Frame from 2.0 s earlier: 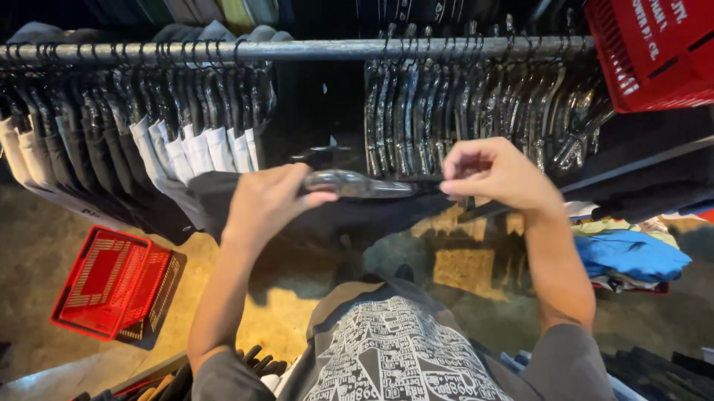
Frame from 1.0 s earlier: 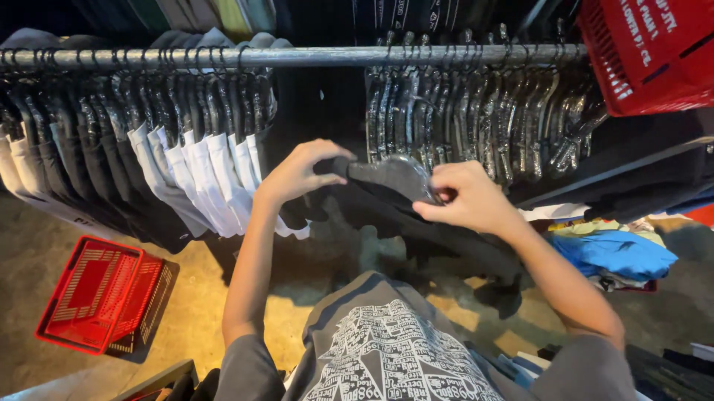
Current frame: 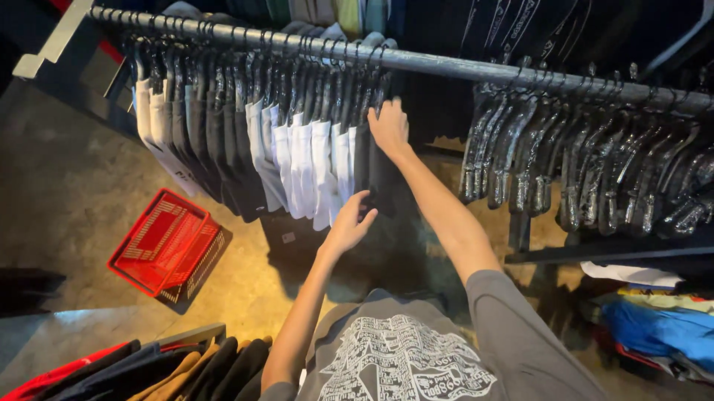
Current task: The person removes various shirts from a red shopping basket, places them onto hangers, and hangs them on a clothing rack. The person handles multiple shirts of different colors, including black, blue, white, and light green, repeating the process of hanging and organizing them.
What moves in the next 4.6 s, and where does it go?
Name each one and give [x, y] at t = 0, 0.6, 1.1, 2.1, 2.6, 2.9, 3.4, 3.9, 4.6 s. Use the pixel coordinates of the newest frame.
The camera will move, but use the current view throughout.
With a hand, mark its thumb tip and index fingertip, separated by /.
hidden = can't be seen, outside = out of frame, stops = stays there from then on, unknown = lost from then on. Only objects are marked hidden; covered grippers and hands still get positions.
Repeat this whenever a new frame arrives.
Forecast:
black T-shirt: [382, 173] [327, 175] stops
black plastic hanger: [383, 89] [323, 138] stops
left hand: [376, 213]/[367, 192] [470, 294]/[462, 282] outside outside outside outside outside outside [529, 323]/[594, 294]
right hand: [369, 109]/[383, 111] [466, 278]/[461, 292] outside outside outside outside outside outside outside

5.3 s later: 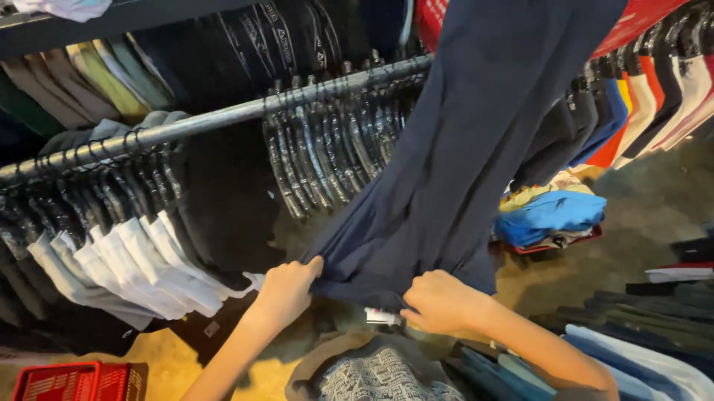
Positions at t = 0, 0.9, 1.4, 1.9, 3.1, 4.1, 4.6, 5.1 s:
navy T-shirt with red and white logo: [446, 178] [258, 287] [223, 292] [230, 282] [274, 283] [287, 265] [282, 274] [277, 275]
black plastic hanger: hidden [259, 188] [253, 185] [290, 212] [336, 240] [304, 233] [291, 260] [282, 259]
left hand: [302, 287]/[314, 268] [193, 267]/[195, 262] [199, 262]/[206, 258] [197, 258]/[216, 241] [248, 226]/[267, 206] [291, 232]/[257, 227] [280, 240]/[249, 234] [278, 239]/[243, 230]
right hand: [406, 317]/[425, 309] [354, 231]/[345, 224] [260, 185]/[274, 165] [353, 214]/[365, 208] [402, 232]/[401, 231] [382, 217]/[382, 201] [330, 230]/[324, 223] [311, 261]/[295, 244]

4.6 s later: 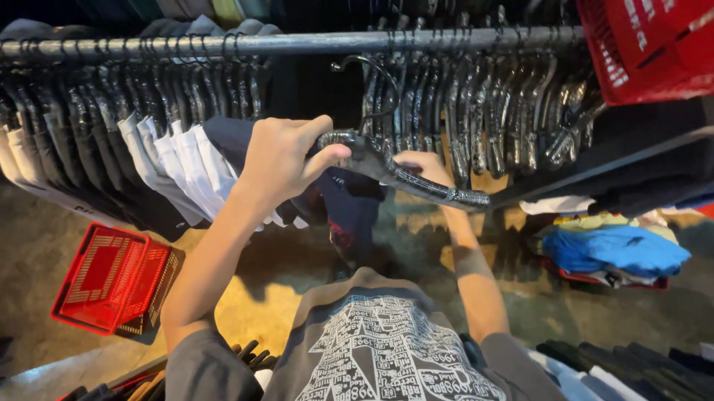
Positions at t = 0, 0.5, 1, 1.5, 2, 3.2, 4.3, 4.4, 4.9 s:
navy T-shirt with red and white logo: [340, 195] [331, 198] [348, 195] [373, 199] [402, 200] [413, 209] [341, 208] [332, 199] [309, 172]
black plastic hanger: [374, 159] [367, 152] [343, 163] [380, 142] [390, 149] [459, 144] [332, 135] [317, 124] [281, 95]
left hand: [352, 155]/[322, 139] [352, 153]/[318, 132] [327, 165]/[290, 141] [370, 166]/[339, 131] [368, 164]/[337, 131] [334, 145]/[335, 115] [307, 122]/[302, 110] [299, 136]/[296, 128] [304, 186]/[294, 178]
right hand: [395, 176]/[391, 167] [367, 199]/[357, 175] [439, 198]/[449, 166] [433, 189]/[439, 159] [493, 167]/[511, 156] [519, 211]/[519, 193] [348, 181]/[363, 176] [325, 161]/[337, 156] [274, 124]/[291, 120]

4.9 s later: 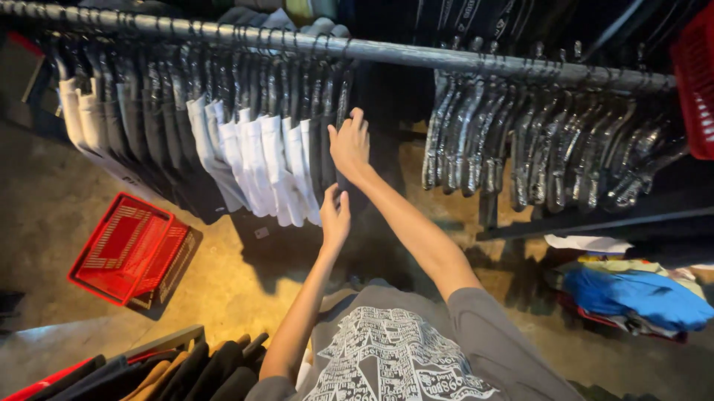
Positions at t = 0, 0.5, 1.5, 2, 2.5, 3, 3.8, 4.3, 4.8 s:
navy T-shirt with red and white logo: [363, 184] [372, 173] [632, 250] stops
black plastic hanger: [345, 98] [653, 176] stops
left hand: [349, 193]/[338, 182] [360, 221]/[350, 207] outside outside outside outside unknown
right hand: [329, 125]/[347, 124] [362, 190]/[375, 171] outside outside outside outside unknown

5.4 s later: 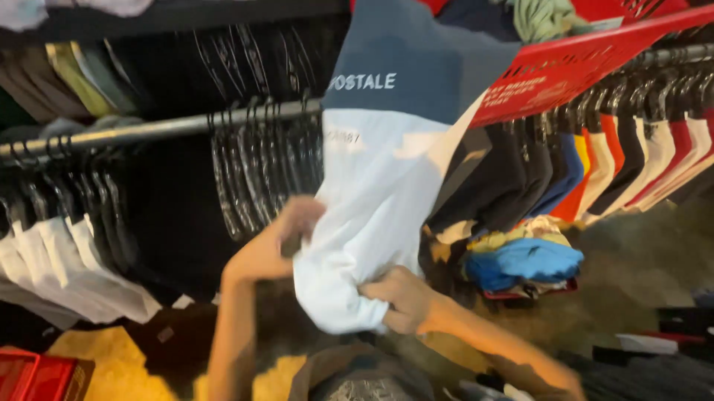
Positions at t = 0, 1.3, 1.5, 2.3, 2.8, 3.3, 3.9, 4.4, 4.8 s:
white and blue T-shirt: [379, 178] [333, 296] [362, 323] [306, 317] [274, 289] [272, 298] [275, 302] [279, 291] [272, 289]
black plastic hanger: hidden [129, 238] [129, 238] [129, 238] [129, 238] [129, 238] [129, 238] [129, 238] [203, 214]
left hand: [314, 267]/[324, 209] [238, 299]/[248, 307] [285, 303]/[306, 332] [289, 341]/[287, 300] [235, 328]/[224, 298] [206, 308]/[209, 286] [196, 291]/[193, 277] [195, 287]/[181, 277] [226, 277]/[219, 275]
right hand: [367, 316]/[353, 307] [360, 298]/[358, 285] [366, 331]/[370, 328] [291, 312]/[266, 287] [282, 297]/[255, 250] [291, 287]/[293, 272] [295, 268]/[282, 262] [316, 272]/[310, 256] [244, 213]/[259, 191]

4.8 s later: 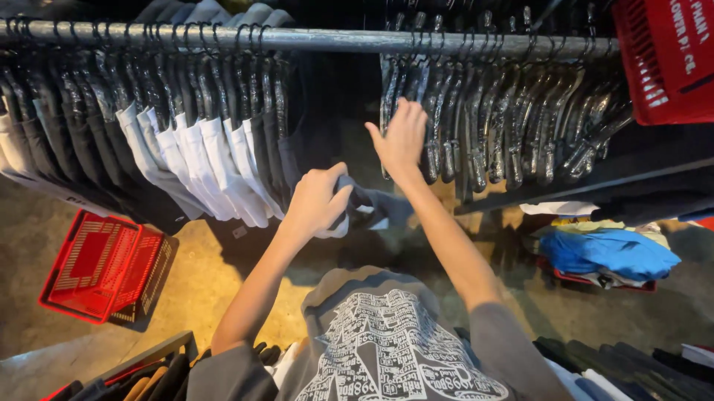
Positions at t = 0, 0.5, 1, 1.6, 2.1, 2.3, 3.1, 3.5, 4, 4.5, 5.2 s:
white and blue T-shirt: [359, 208] [339, 200] [344, 202] [348, 186] [340, 219] [363, 184] [363, 184] [363, 184] [376, 191] [379, 216] [354, 250]
black plastic hanger: [387, 111] [422, 150] [436, 206] [459, 218] [411, 202] [402, 180] [402, 180] [402, 180] [402, 180] [434, 202] [423, 230]
left hand: [350, 187]/[341, 181] [329, 166]/[330, 163] [355, 177]/[343, 172] [469, 230]/[458, 202] [394, 199]/[376, 194] [375, 196]/[376, 195] [372, 230]/[374, 234] [387, 231]/[381, 229] [385, 227]/[378, 220] [375, 217]/[370, 218] [344, 237]/[343, 228]
right hand: [370, 122]/[395, 102] [442, 170]/[451, 160] [483, 223]/[486, 216] [444, 234]/[445, 234] [436, 178]/[418, 172] [360, 207]/[361, 217] [419, 221]/[421, 222] [424, 217]/[430, 214] [442, 206]/[447, 210] [431, 201]/[429, 206] [441, 236]/[446, 234]

